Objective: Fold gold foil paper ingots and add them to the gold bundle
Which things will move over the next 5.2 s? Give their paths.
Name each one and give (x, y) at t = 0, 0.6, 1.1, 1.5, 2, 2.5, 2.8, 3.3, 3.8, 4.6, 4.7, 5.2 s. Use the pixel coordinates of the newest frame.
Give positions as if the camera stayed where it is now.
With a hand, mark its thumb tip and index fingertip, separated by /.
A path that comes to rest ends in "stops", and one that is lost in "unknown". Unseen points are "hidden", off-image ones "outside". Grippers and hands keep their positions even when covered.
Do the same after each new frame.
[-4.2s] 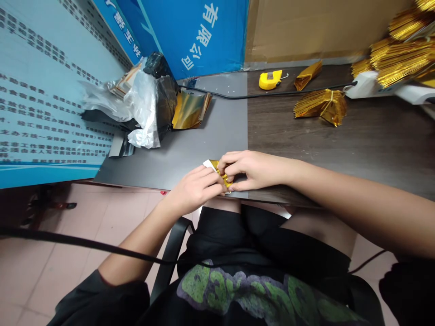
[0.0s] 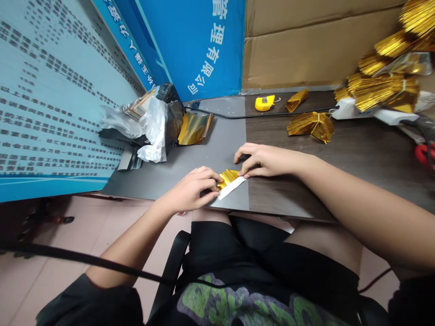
left hand: (219, 192)/(216, 196) (234, 183)/(239, 175) (232, 184)/(245, 171) (232, 184)/(242, 174) (233, 184)/(241, 177) (235, 196)/(241, 181) stops
right hand: (244, 176)/(240, 178) (246, 165)/(244, 167) (246, 165)/(247, 165) (247, 164)/(249, 160) (237, 213)/(231, 195) (236, 206)/(235, 204) (235, 209)/(233, 203) (234, 202)/(234, 201) (234, 199)/(234, 200) (235, 206)/(231, 203) (234, 209)/(229, 203) (238, 213)/(228, 200)

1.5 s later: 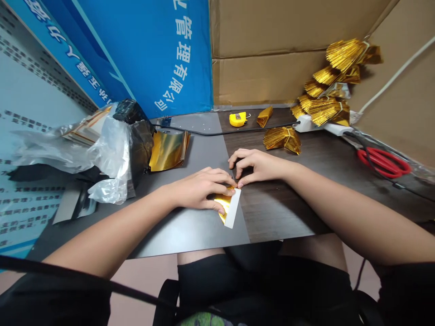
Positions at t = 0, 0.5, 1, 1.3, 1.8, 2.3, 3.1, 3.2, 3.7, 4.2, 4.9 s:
gold foil paper ingot: (228, 205) (230, 209) (233, 216) stops
left hand: (226, 214)/(234, 199) (228, 215)/(234, 202) (233, 229)/(235, 207) stops
right hand: (238, 187)/(238, 180) (240, 253)/(228, 230) (237, 243)/(236, 242) (237, 247)/(234, 241) (234, 239)/(234, 238) (233, 234)/(234, 237) (235, 243)/(231, 241) (235, 247)/(230, 242) (240, 250)/(228, 240) (239, 251)/(232, 246) (238, 248)/(232, 242)

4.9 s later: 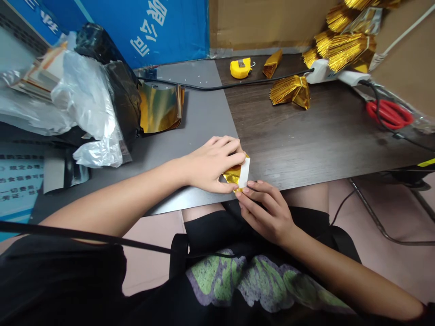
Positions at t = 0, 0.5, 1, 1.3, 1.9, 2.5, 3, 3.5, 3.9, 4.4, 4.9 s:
gold foil paper ingot: (237, 174) (235, 170) (233, 166) (234, 165) (234, 164) (238, 179) (240, 185) stops
left hand: (236, 186)/(240, 166) (228, 182)/(242, 165) (224, 173)/(235, 161) (228, 170)/(223, 167) (219, 190)/(225, 182) (227, 204)/(225, 193) (224, 202)/(226, 200) (224, 204)/(226, 203) (219, 200)/(224, 201) (221, 200)/(223, 201) (223, 195)/(221, 197)
right hand: (242, 201)/(238, 195) (247, 179)/(242, 171) (249, 163)/(243, 160) (252, 166)/(248, 166) (254, 172)/(250, 169) (264, 193)/(254, 181) (262, 196)/(257, 189) (262, 196)/(261, 195) (261, 195)/(260, 193) (261, 193)/(260, 192) (257, 192)/(259, 191)

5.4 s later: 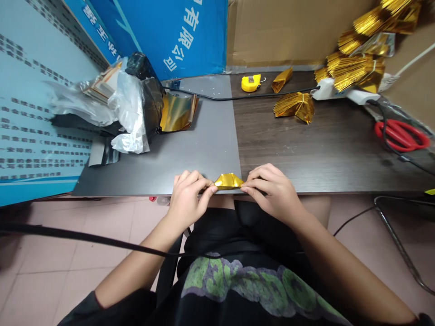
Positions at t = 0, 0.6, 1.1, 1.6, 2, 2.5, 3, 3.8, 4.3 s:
left hand: (215, 186)/(212, 189) (215, 183)/(210, 189) (215, 184)/(212, 185) (215, 181)/(210, 186) (214, 180)/(208, 186) (212, 179)/(205, 185) (212, 179)/(208, 183) (213, 179)/(203, 180) (212, 180)/(204, 180)
right hand: (243, 185)/(244, 189) (241, 184)/(243, 185) (243, 185)/(248, 187) (246, 184)/(248, 186) (246, 183)/(248, 187) (247, 182)/(248, 188) (247, 183)/(248, 188) (253, 178)/(257, 181) (224, 207)/(221, 183)

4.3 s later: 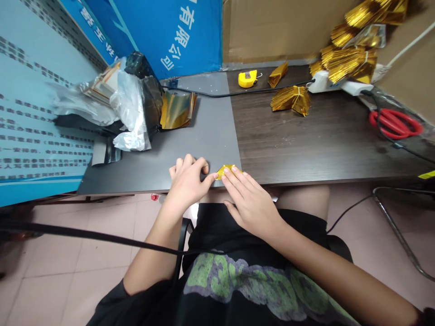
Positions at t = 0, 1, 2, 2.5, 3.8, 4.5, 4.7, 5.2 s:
gold foil paper ingot: (228, 172) (225, 172) (230, 181) (255, 143) (255, 119) (233, 93) (239, 95) (240, 97)
rubber-banded bundle of gold foil ingots: (292, 100) (292, 100) (292, 100) (292, 100) (251, 96) (255, 97) (252, 99) (247, 100)
left hand: (213, 174)/(205, 175) (214, 188)/(216, 176) (215, 189)/(220, 186) (236, 145)/(232, 151) (246, 125)/(252, 120) (241, 105)/(236, 104) (247, 102)/(242, 100) (246, 103)/(241, 108)
right hand: (226, 199)/(221, 176) (233, 194)/(227, 172) (237, 187)/(232, 180) (261, 145)/(248, 138) (253, 95)/(261, 81) (257, 92)/(265, 92) (257, 91)/(262, 93) (251, 101)/(258, 96)

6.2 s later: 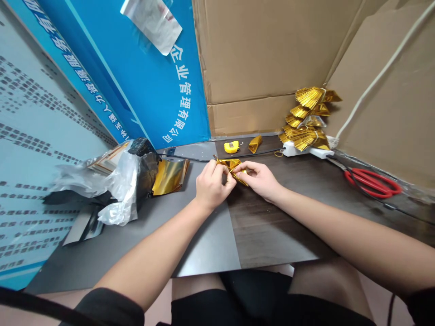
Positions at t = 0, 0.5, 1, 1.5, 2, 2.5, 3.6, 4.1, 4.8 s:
left hand: (226, 173)/(226, 176) (227, 170)/(226, 174) (224, 168)/(225, 166) (220, 170)/(220, 156) (216, 166)/(216, 157) (216, 166)/(216, 157) (223, 169)/(227, 161) (222, 169)/(226, 160) (227, 172)/(232, 165)
right hand: (234, 174)/(233, 173) (233, 176)/(225, 159) (234, 177)/(229, 153) (235, 174)/(232, 149) (236, 173)/(232, 148) (236, 173)/(231, 149) (239, 178)/(228, 153) stops

